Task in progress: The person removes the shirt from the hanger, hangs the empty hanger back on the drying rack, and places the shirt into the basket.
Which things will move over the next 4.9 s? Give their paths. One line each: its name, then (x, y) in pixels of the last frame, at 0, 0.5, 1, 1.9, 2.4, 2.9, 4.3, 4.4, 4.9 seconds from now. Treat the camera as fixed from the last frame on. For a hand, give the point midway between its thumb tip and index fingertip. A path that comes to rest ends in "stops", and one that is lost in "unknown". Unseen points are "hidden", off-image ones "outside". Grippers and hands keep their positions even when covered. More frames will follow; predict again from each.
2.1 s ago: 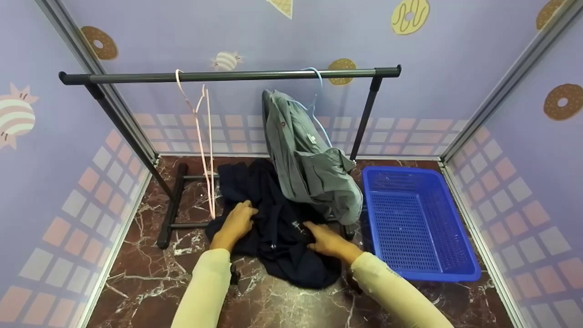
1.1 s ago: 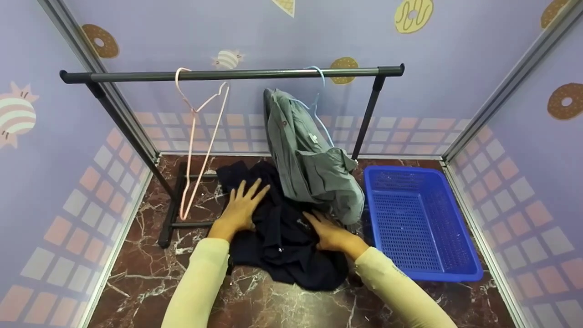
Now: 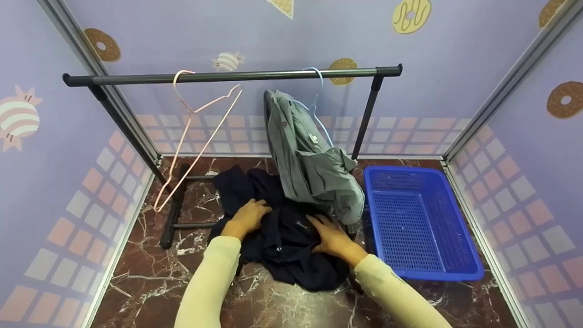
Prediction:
dark navy shirt: (281, 233) (282, 232) (281, 230) (287, 232) (294, 231) (310, 231) (418, 204) (422, 201) (413, 219)
left hand: (263, 213) (262, 210) (255, 204) (253, 197) (256, 192) (268, 190) (373, 180) (380, 179) (387, 197)
right hand: (307, 230) (312, 225) (311, 217) (319, 206) (332, 201) (348, 196) (464, 153) (469, 150) (443, 170)

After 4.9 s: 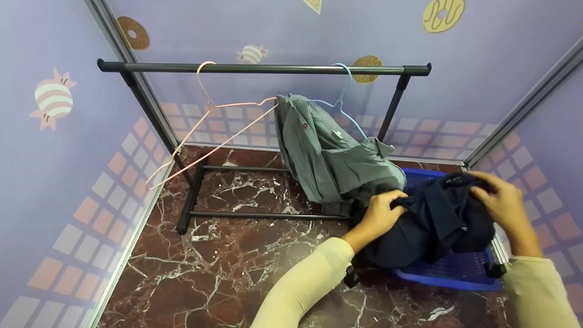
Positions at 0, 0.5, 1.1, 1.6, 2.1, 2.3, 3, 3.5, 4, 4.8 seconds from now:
dark navy shirt: (430, 223) (418, 234) (412, 237) (403, 239) (407, 239) (409, 239) (414, 236) (416, 241) (423, 238) (422, 239)
left hand: (405, 199) (408, 207) (393, 209) (360, 200) (328, 196) (318, 196) (297, 194) (288, 189) stops
right hand: (466, 176) (443, 196) (440, 192) (404, 203) (371, 236) (370, 235) (382, 225) (407, 210) (434, 204) (396, 201)

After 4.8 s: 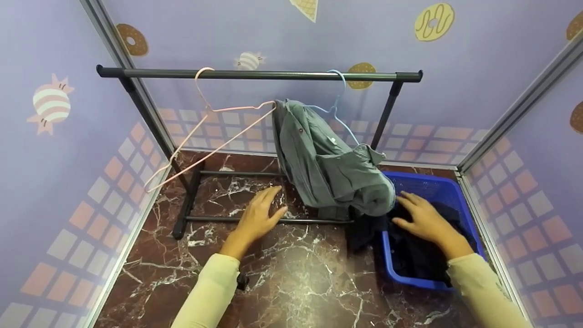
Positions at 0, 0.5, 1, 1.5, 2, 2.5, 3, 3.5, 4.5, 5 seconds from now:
left hand: (280, 194) (283, 195) (281, 195) (279, 195) (278, 196) (277, 194) (277, 191) (275, 182) (274, 135) (275, 149)
right hand: (392, 205) (373, 214) unknown

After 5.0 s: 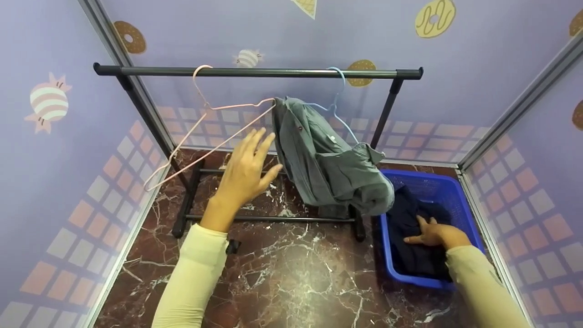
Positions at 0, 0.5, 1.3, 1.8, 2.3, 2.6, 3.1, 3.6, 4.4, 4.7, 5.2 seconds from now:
left hand: (274, 147) (278, 171) (278, 180) (280, 181) (277, 181) (276, 182) (273, 183) (270, 181) stops
right hand: (409, 224) (406, 224) (424, 225) (418, 232) (413, 237) (411, 238) (420, 228) unknown

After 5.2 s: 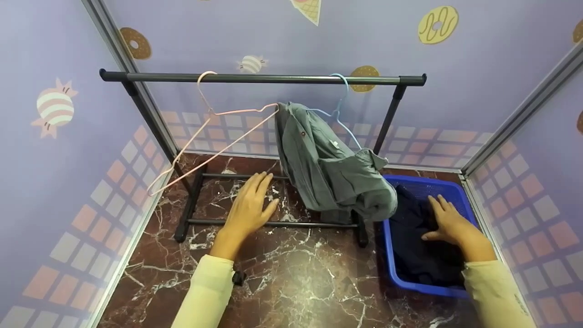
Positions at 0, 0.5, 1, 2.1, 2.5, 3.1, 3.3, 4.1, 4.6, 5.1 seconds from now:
light blue hanger: (337, 118) (337, 118) (337, 118) (337, 118) (337, 118) (336, 118) (336, 118) (343, 117) (354, 116) (362, 125)
left hand: (271, 183) (274, 176) (276, 161) (282, 117) (289, 107) (293, 109) (293, 110) (297, 108) (303, 105) (302, 115)
right hand: (422, 215) (414, 203) (405, 196) (381, 172) (373, 163) (365, 156) (363, 156) (368, 155) (380, 153) (389, 160)

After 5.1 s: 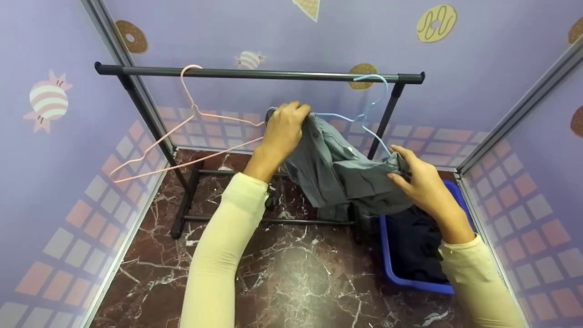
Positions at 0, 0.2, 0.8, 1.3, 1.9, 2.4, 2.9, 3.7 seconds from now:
gray-green shirt: (337, 172) (338, 174) (339, 184) (338, 189) (333, 191) (333, 192) (332, 193) (327, 192)
light blue hanger: (360, 122) (362, 126) (353, 140) (347, 149) (340, 152) (339, 153) stops
left hand: (300, 112) (300, 116) (290, 140) (290, 152) (285, 156) (285, 158) (287, 159) (304, 155)
right hand: (387, 158) (388, 160) (386, 168) (385, 171) (377, 174) (380, 176) (379, 178) (375, 180)

